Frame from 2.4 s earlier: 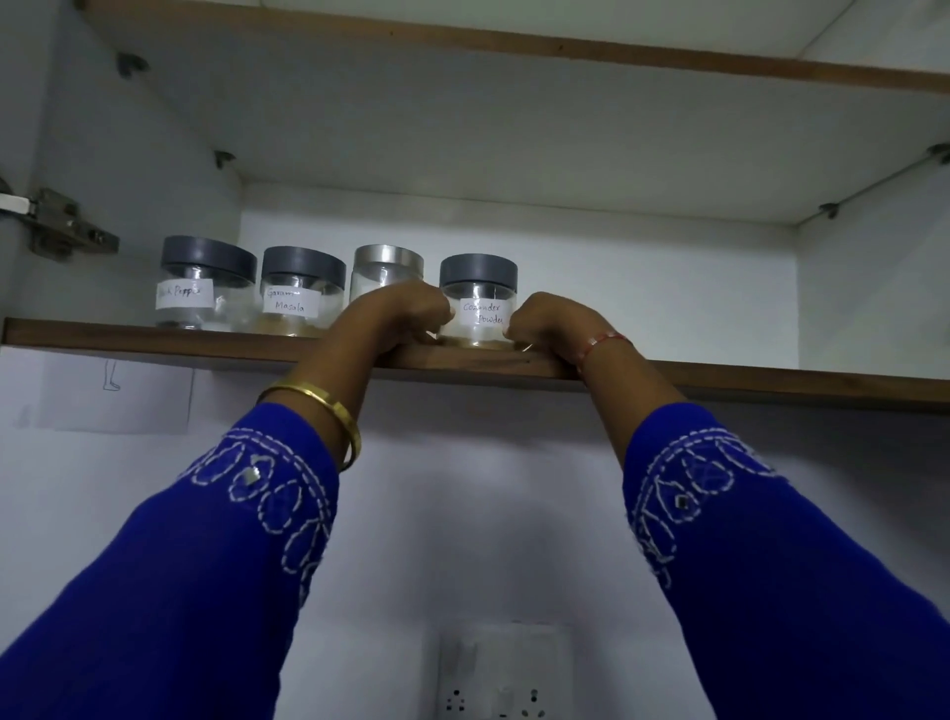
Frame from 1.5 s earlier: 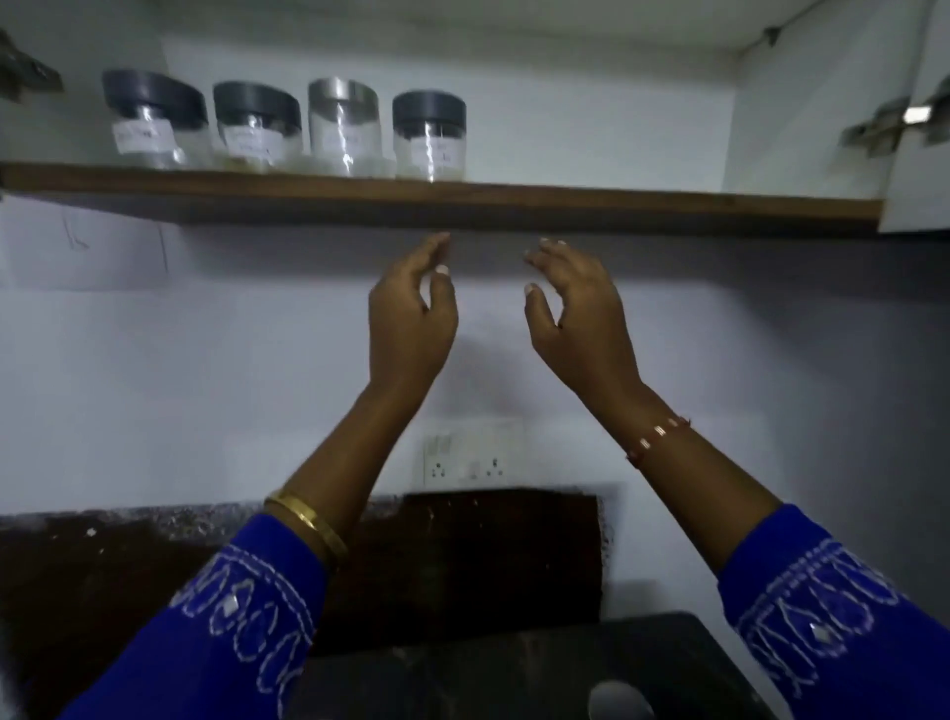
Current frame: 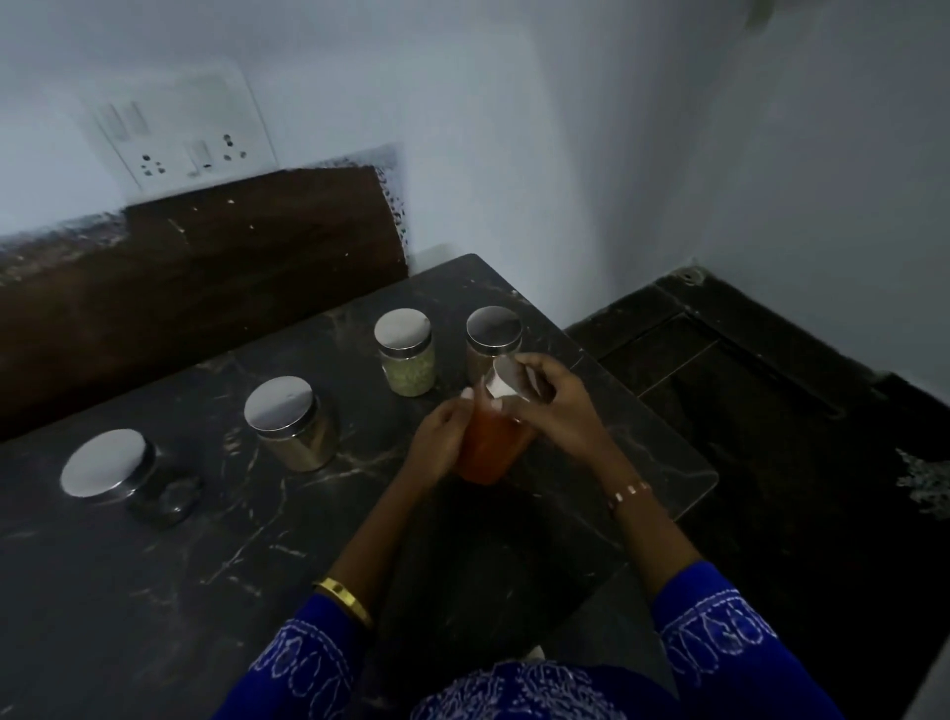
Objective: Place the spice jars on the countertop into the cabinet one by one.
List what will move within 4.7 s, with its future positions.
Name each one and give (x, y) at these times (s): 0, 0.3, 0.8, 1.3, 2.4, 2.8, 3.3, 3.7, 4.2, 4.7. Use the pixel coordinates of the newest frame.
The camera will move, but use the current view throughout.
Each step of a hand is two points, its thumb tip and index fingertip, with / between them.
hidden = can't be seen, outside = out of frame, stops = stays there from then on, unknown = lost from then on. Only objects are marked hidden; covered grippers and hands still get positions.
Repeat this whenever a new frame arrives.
red chilli powder jar: (494, 425) (462, 380) (399, 364) (257, 134) hidden outside outside outside stops
left hand: (470, 390)/(483, 395) (418, 384)/(454, 388) (374, 375)/(376, 368) (208, 179)/(191, 131) unknown
right hand: (495, 400)/(510, 355) (487, 328)/(477, 305) (409, 348)/(411, 337) (271, 118)/(257, 111) unknown

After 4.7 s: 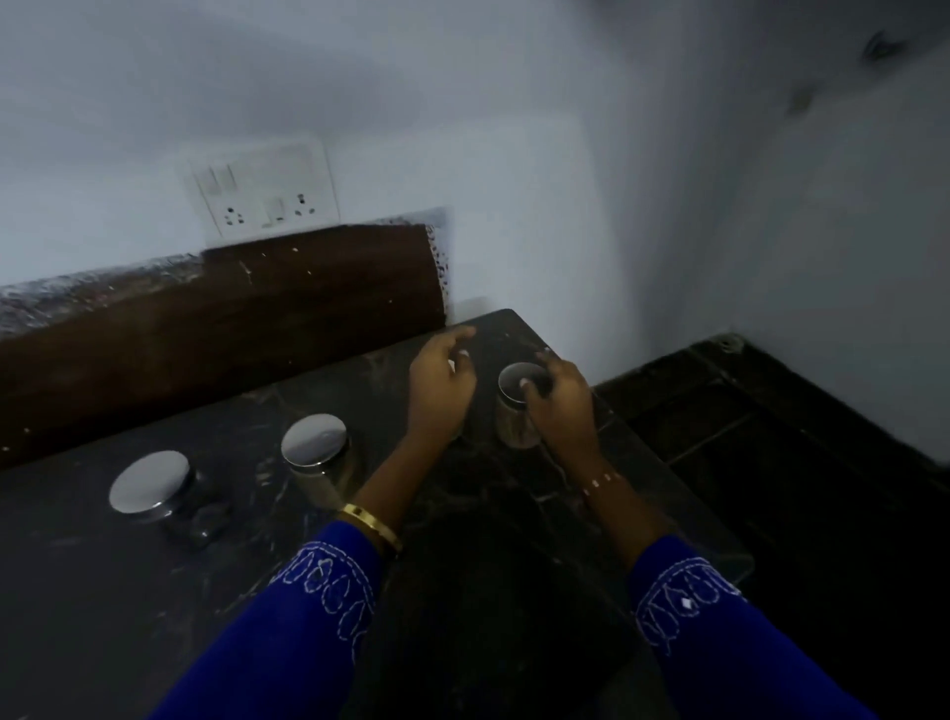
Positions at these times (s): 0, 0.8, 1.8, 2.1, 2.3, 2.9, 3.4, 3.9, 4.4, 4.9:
steel-lidded cinnamon jar: (520, 405) (533, 395) (518, 400) (503, 389) (482, 364) outside outside outside outside outside
left hand: (457, 353)/(467, 329) (474, 426)/(475, 415) (500, 425)/(461, 410) (445, 414)/(427, 388) (429, 388)/(420, 361) outside outside outside outside outside
right hand: (525, 382)/(536, 360) (504, 413)/(530, 356) (512, 378)/(496, 379) (493, 379)/(471, 373) (481, 352)/(457, 346) outside outside outside outside outside

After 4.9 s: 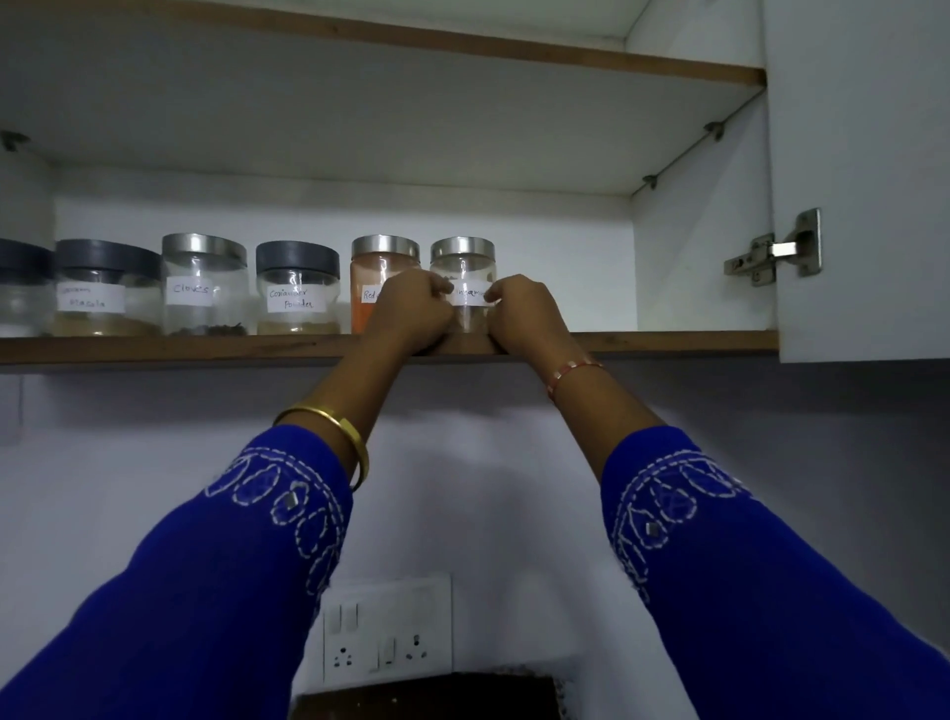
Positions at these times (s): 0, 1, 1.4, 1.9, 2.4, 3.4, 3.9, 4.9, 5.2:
green fennel seed jar: outside outside outside outside outside outside outside outside (688, 358)
left hand: (438, 298)/(449, 284) outside outside outside outside outside outside (572, 665)/(620, 671) (602, 354)/(577, 342)
right hand: (498, 309)/(493, 299) outside outside outside outside outside outside (650, 717)/(656, 598) (658, 395)/(669, 317)

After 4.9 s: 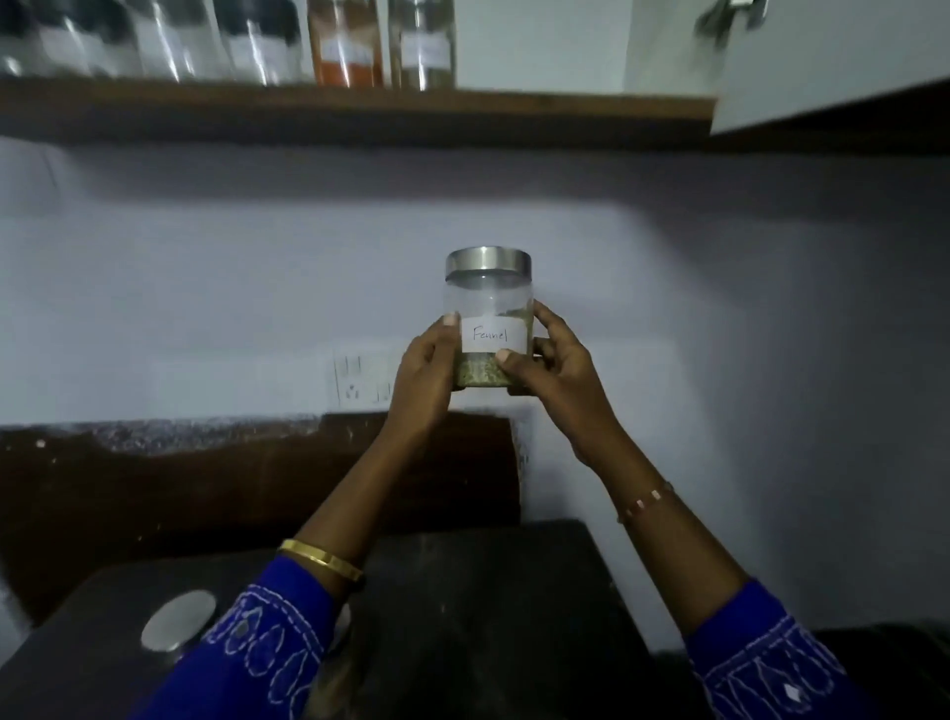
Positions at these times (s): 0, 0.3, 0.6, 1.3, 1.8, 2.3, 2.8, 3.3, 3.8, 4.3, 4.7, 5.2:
green fennel seed jar: (488, 318) (519, 96) (504, 2) (500, 48) (497, 53) (495, 45) stops
steel-lidded cinnamon jar: (317, 648) (317, 648) (317, 648) (317, 648) (317, 648) (317, 648) (317, 648) (312, 653) (319, 656) (360, 620) (411, 610) (463, 593)
left hand: (453, 315)/(483, 320) (487, 86)/(482, 84) outside (474, 91)/(479, 90) (472, 69)/(481, 70) (424, 225)/(431, 192) (304, 472)/(312, 440) (265, 627)/(274, 593) (270, 672)/(287, 638) (310, 615)/(337, 626) (357, 613)/(363, 579) (425, 624)/(432, 590)
right hand: (499, 346)/(528, 295) (531, 127)/(564, 61) (515, 21)/outside (521, 76)/(535, 52) (527, 77)/(523, 79) (452, 232)/(461, 183) (347, 480)/(365, 435) (303, 661)/(332, 584) (290, 672)/(343, 596) (373, 579)/(370, 583) (441, 574)/(429, 581) (505, 563)/(483, 565)

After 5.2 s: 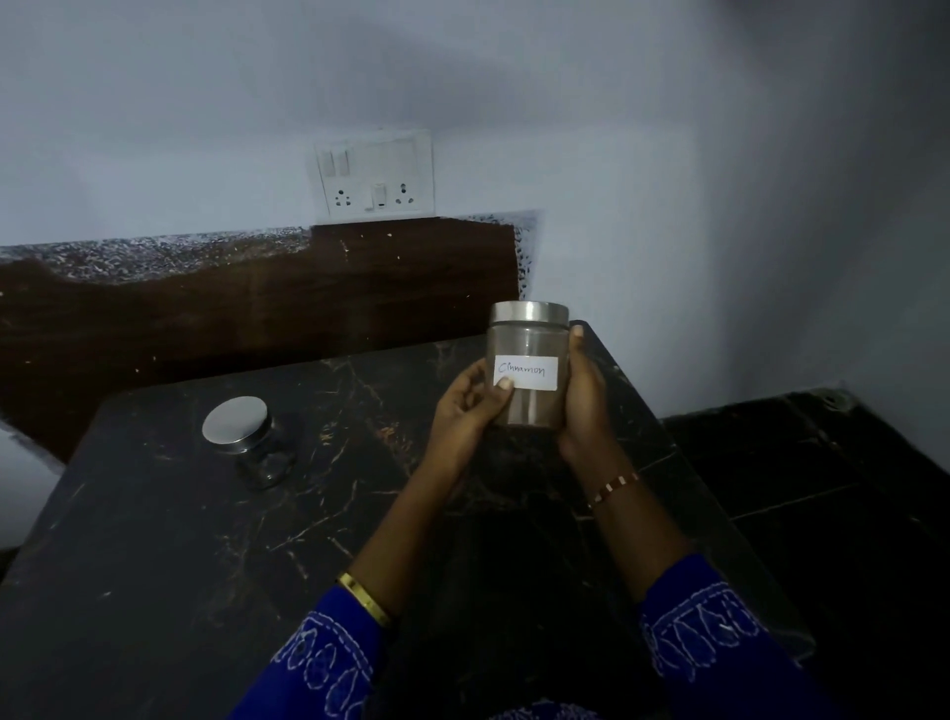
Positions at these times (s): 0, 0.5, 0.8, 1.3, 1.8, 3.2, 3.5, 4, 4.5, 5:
steel-lidded cinnamon jar: (527, 365) (569, 224) outside outside outside outside stops
left hand: (507, 386)/(504, 361) (546, 252)/(529, 222) outside outside outside outside outside (270, 225)/(268, 194) (173, 417)/(167, 393) (196, 473)/(202, 452)
right hand: (571, 333)/(539, 343) (573, 232)/(570, 217) outside outside outside outside outside (340, 250)/(354, 203) (222, 448)/(236, 380) (222, 474)/(256, 413)

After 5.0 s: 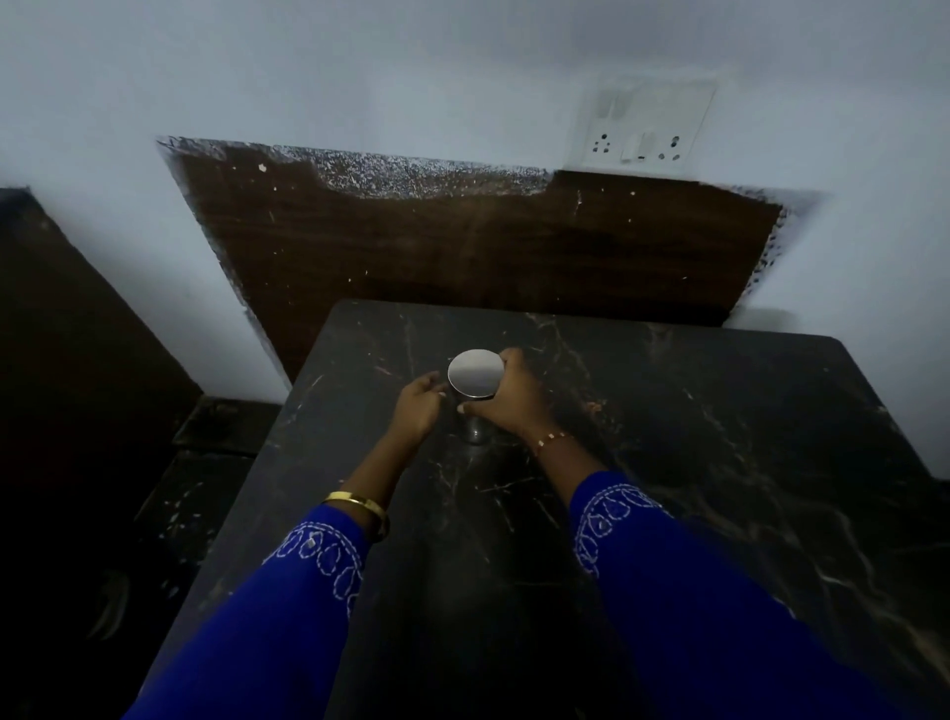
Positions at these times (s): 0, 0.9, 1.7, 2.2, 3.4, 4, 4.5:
steel-lidded black pepper jar: (477, 395) (539, 395) (559, 384) (629, 365) outside hidden hidden
left hand: (440, 400)/(440, 380) (502, 379)/(535, 389) (546, 396)/(540, 373) (621, 381)/(632, 381) outside unknown
right hand: (461, 408)/(495, 357) (555, 367)/(547, 358) (603, 360)/(596, 362) (694, 337)/(641, 336) outside unknown

